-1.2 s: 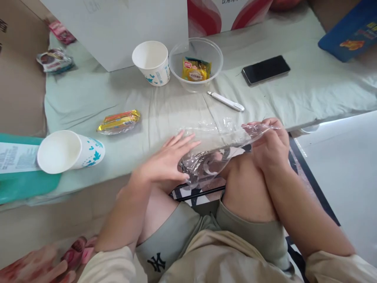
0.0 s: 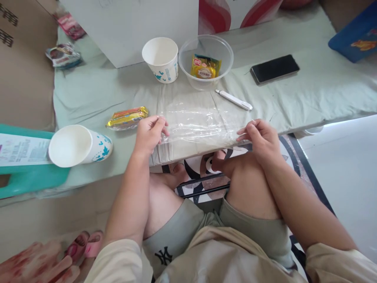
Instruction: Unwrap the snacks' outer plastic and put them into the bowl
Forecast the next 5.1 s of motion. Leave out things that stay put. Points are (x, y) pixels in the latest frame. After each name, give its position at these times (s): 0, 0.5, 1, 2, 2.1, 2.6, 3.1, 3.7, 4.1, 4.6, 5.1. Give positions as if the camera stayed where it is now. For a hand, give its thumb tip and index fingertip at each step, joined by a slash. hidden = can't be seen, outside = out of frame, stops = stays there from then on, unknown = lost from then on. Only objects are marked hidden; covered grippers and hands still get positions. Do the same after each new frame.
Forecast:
clear plastic wrapper: (199, 126) (194, 124) (197, 131) (209, 145) (212, 132) (209, 134) (197, 128) (193, 119) (193, 126) (203, 122) (194, 123)
left hand: (166, 117)/(166, 127) (159, 112)/(160, 122) (161, 134)/(160, 132) (171, 102)/(196, 124) (164, 97)/(196, 119) (197, 128)/(198, 118) (185, 126)/(186, 120) (183, 110)/(184, 98) (185, 115)/(188, 109) (173, 106)/(174, 102) (173, 103)/(169, 91)
right hand: (243, 123)/(245, 131) (233, 130)/(238, 119) (234, 134)/(239, 116) (212, 124)/(202, 126) (211, 117)/(205, 119) (209, 120)/(208, 114) (205, 111)/(204, 107) (204, 110)/(206, 111) (208, 107)/(210, 108) (217, 101)/(222, 105) (203, 111)/(211, 92)

